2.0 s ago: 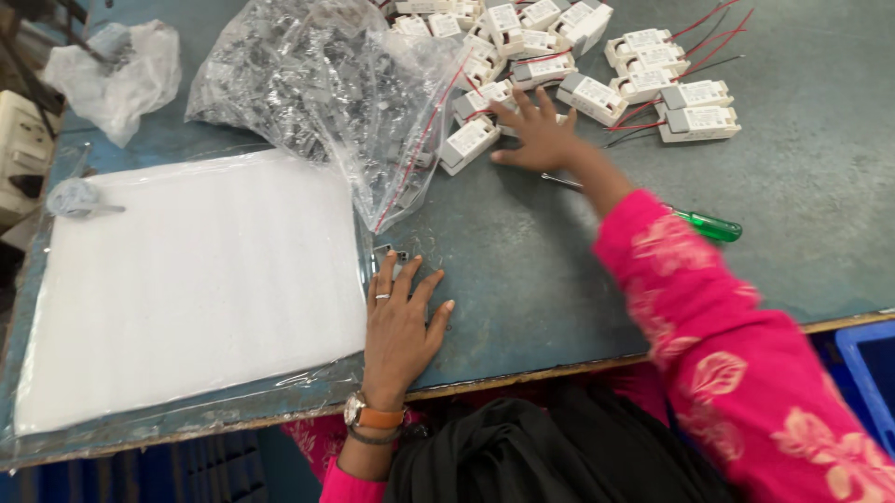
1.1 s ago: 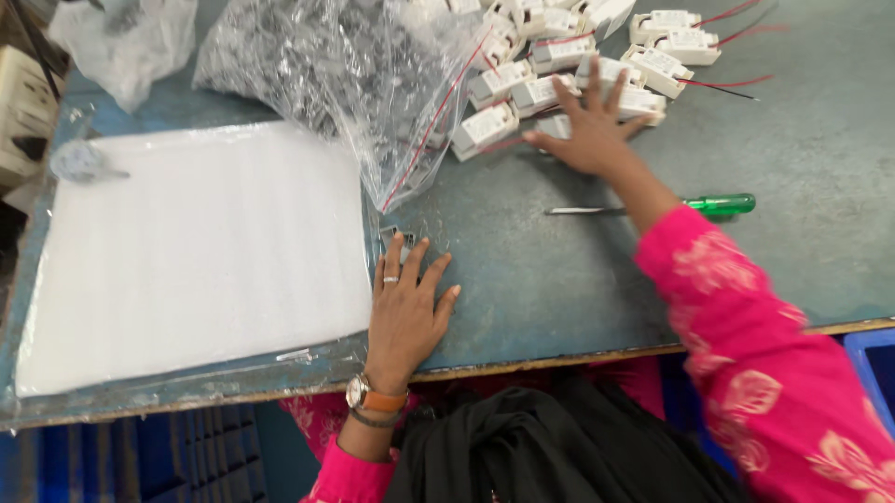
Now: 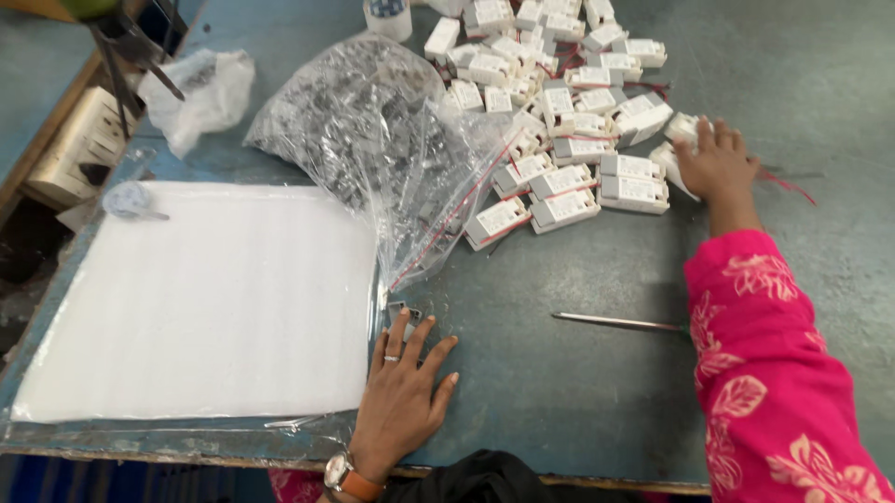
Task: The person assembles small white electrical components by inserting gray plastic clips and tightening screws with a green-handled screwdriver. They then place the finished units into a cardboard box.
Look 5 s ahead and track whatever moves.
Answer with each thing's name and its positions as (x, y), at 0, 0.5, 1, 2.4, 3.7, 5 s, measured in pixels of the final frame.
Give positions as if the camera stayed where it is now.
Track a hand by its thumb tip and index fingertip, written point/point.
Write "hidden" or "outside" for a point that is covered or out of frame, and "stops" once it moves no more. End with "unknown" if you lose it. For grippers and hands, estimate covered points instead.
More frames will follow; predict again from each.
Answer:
green-handled screwdriver: (657, 327) (657, 327) (698, 338) (250, 380) stops
white wired module: (685, 130) (765, 191) (858, 263) (522, 320) stops
white wired module: (681, 148) (755, 213) (841, 288) (550, 340) (545, 368) (545, 368)
white wired module: (674, 169) (746, 232) (829, 304) (558, 372) (563, 382) (568, 406)
gray plastic clip: hidden hidden hidden (420, 318) (502, 412) (566, 404)
left hand: (453, 377)/(451, 339) (471, 377)/(469, 337) (723, 395)/(738, 334) (445, 336)/(432, 308) (545, 438)/(535, 392) (553, 442)/(533, 392)

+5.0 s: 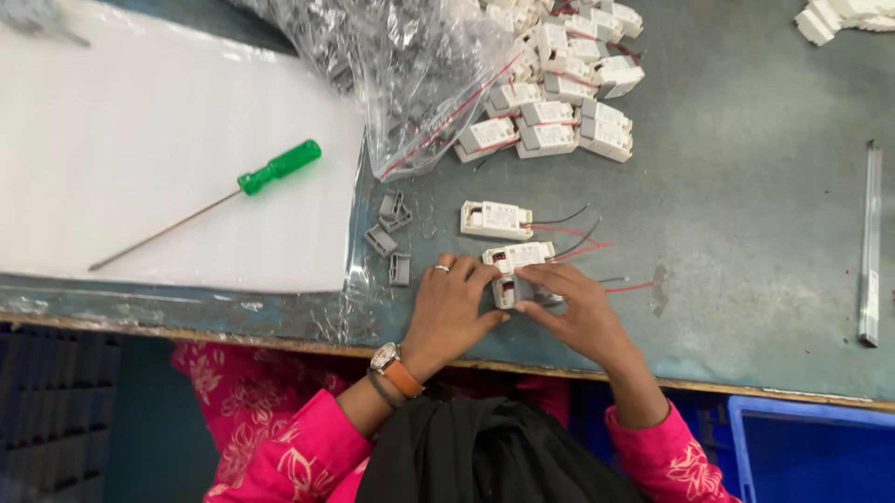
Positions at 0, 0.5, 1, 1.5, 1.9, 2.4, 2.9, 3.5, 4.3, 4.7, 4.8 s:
white wired module: (496, 219) (496, 219) (559, 236) (570, 214) (532, 261) (550, 273) (540, 295) (527, 305) (516, 304) (509, 299) (511, 297)
white wired module: (519, 257) (522, 255) (558, 264) (541, 224) (530, 239) (545, 241) (529, 253) stops
white wired module: (524, 291) (539, 289) (542, 287) (513, 236) (528, 218) (536, 213) (521, 225) stops
gray plastic clip: (524, 288) (596, 282) (646, 287) (603, 193) (575, 251) (605, 268) (575, 275) (513, 306) (505, 305) (497, 299) (500, 299)
left hand: (507, 319)/(497, 274) (519, 315)/(505, 270) (542, 312)/(581, 213) (537, 245)/(554, 184) (570, 190)/(544, 144) (539, 273)/(536, 246) (500, 308)/(496, 294) (485, 315)/(479, 309) (472, 317)/(471, 319) (464, 317)/(469, 315) (463, 318)/(468, 315)
right hand: (525, 308)/(524, 269) (583, 289)/(591, 258) (647, 303)/(666, 276) (620, 190)/(617, 172) (595, 254)/(589, 235) (617, 279)/(616, 257) (577, 291)/(582, 263) (510, 332)/(502, 285) (506, 326)/(496, 285) (501, 320)/(490, 281) (502, 318)/(491, 282)

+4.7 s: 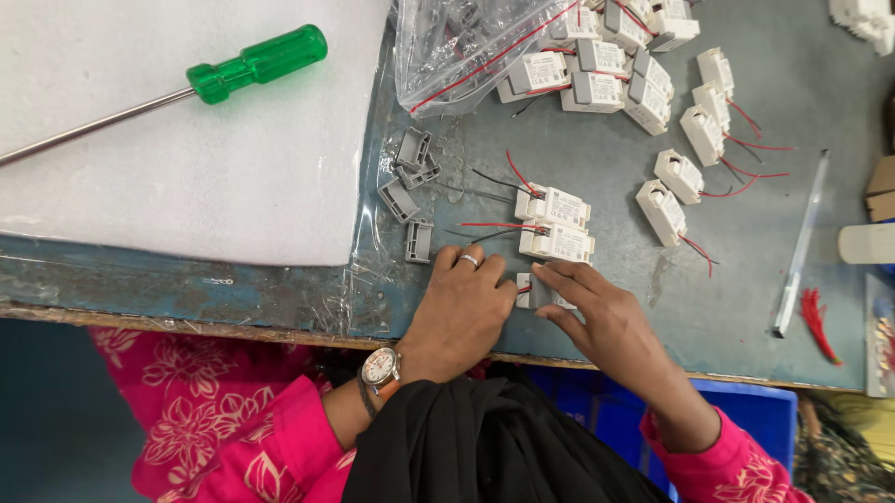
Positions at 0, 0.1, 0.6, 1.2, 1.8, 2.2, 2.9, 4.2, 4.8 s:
green-handled screwdriver: (168, 101) (168, 101) (168, 101) (168, 101) (168, 101) (353, 46) (816, 308) (786, 307) (752, 306)
white wired module: (552, 291) (554, 289) (550, 286) (555, 288) (575, 284) (595, 270) (589, 288) (605, 292) (709, 78)
gray plastic clip: (541, 289) (543, 289) (543, 285) (545, 288) (560, 280) (576, 258) (563, 279) hidden hidden
gray plastic clip: (399, 200) (399, 200) (399, 200) (399, 200) (399, 200) (399, 200) (399, 200) (399, 200) (453, 193)
left hand: (498, 300)/(502, 297) (497, 300)/(500, 296) (498, 294)/(501, 289) (509, 300)/(506, 298) (304, 119)/(262, 71) (305, 73)/(272, 82) (546, 275)/(556, 246) (574, 306)/(595, 268) (682, 151)/(721, 119)
right hand: (540, 312)/(539, 267) (541, 310)/(538, 268) (543, 308)/(538, 268) (543, 313)/(540, 270) (555, 310)/(567, 253) (539, 264)/(570, 210) outside/(871, 339) (767, 275)/(722, 285) (719, 282)/(701, 279)

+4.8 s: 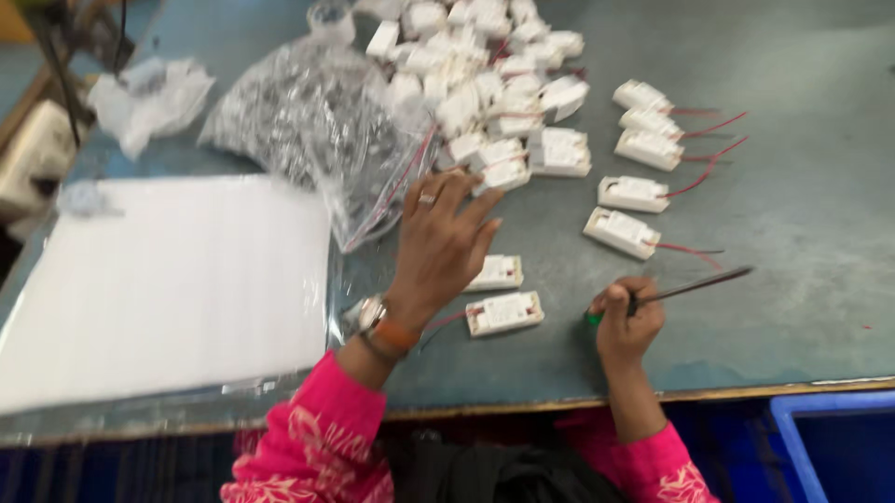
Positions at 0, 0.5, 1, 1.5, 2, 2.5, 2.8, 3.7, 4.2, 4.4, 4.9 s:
green-handled screwdriver: (664, 295) (586, 253) (572, 298) (572, 298) (572, 298) (572, 298) (580, 295) (515, 281) (586, 303) (558, 222) (610, 190)
white wired module: (503, 313) (503, 313) (503, 313) (505, 334) (506, 341) (500, 339) (511, 332) (513, 331) (509, 326) (515, 316) (478, 124)
gray plastic clip: (365, 320) (378, 318) (474, 344) (473, 339) (473, 345) (467, 345) (475, 345) (482, 342) (481, 339) hidden hidden
left hand: (480, 227)/(481, 198) (395, 328)/(380, 326) (484, 365)/(481, 363) (450, 364)/(449, 352) (444, 369)/(445, 357) (449, 368)/(449, 358) (452, 368)/(451, 357) (455, 360)/(454, 356) (462, 354)/(457, 343) (498, 369)/(486, 320) (502, 169)/(513, 139)
right hand: (621, 289)/(620, 290) (583, 295)/(598, 256) (482, 379)/(485, 334) (474, 365)/(462, 324) (475, 367)/(459, 330) (477, 363)/(467, 320) (582, 306)/(600, 292) (481, 280)/(495, 308) (535, 280)/(537, 312) (539, 210)/(552, 231) (587, 182)/(588, 201)

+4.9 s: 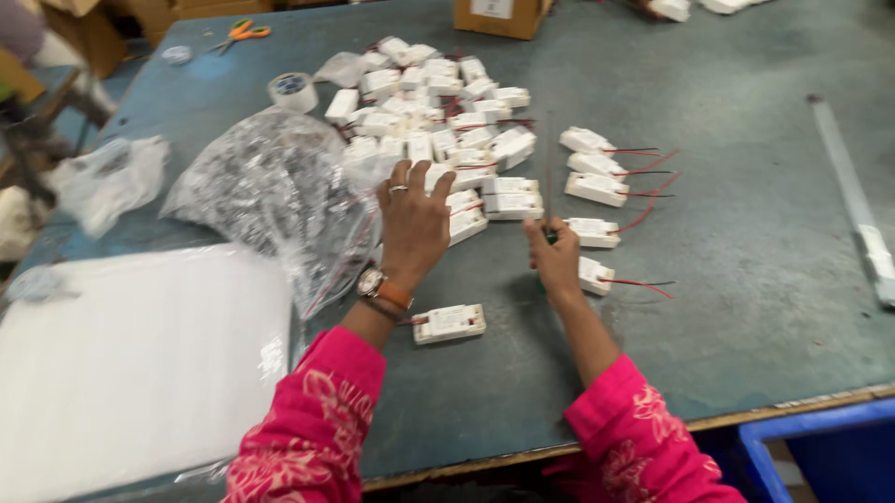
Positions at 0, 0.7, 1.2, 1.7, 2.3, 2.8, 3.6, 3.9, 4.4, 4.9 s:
green-handled screwdriver: (550, 224) (752, 238) (747, 243) (734, 235) (713, 221) (601, 251) (479, 242) stops
white wired module: (449, 324) (449, 324) (449, 324) (449, 324) (449, 324) (468, 386) (462, 395) (456, 395) (458, 400) (460, 405)
pair of white wired modules: (593, 253) (591, 265) (558, 270) (572, 245) (477, 284) (476, 333) (461, 352) (460, 361) (452, 330) (460, 338)
three white wired modules: (594, 165) (594, 165) (594, 165) (594, 165) (594, 165) (594, 165) (594, 165) (577, 170) (601, 187) (607, 259)
left hand: (447, 218)/(452, 191) (636, 289)/(620, 249) (597, 280)/(577, 230) (630, 291)/(596, 274) (477, 329)/(464, 312) (492, 399)/(487, 355) (491, 416)/(487, 353) (480, 410)/(479, 359) (449, 355)/(452, 334) (481, 404)/(485, 356)
right hand: (527, 219)/(532, 237) (737, 225)/(716, 235) (738, 228)/(714, 240) (723, 224)/(700, 236) (700, 211)/(681, 228) (613, 209)/(596, 219) (509, 219)/(514, 218) (539, 177)/(550, 139) (554, 153)/(573, 146) (564, 221)/(581, 224)

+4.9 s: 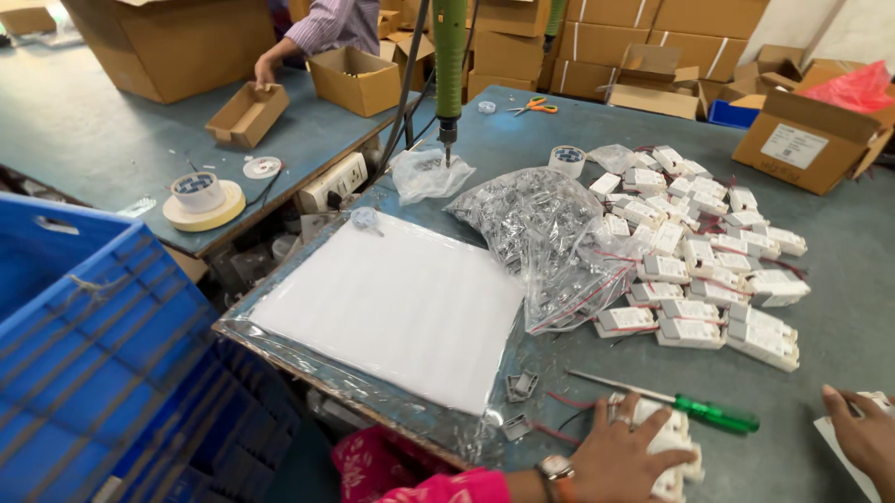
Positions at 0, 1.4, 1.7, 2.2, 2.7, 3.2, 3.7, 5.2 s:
white wired module: (660, 482) (694, 387) (682, 409) (659, 397) stops
pair of white wired modules: (654, 426) (680, 362) (682, 377) (670, 356) (649, 376) stops
three white wired modules: (856, 440) (711, 466) (702, 453) (661, 453) (644, 459) (644, 459) (644, 459) (617, 472)
gray plastic clip: (523, 384) (523, 384) (522, 385) (519, 387) (517, 389) (521, 344) (656, 463) outside
gray plastic clip: (513, 391) hidden hidden hidden (503, 382) (523, 331) (502, 335) (502, 335)
left hand: (675, 498)/(694, 454) (716, 408)/(704, 373) (718, 412)/(710, 384) (686, 379)/(699, 335) (530, 402)/(525, 377) (547, 344)/(543, 340) (645, 458)/(645, 451) outside
right hand: (820, 370)/(837, 383) (731, 492)/(772, 463) (719, 502)/(758, 477) outside/(704, 481) outside (664, 501)/(662, 469) (647, 476)/(669, 432) outside/(612, 496)

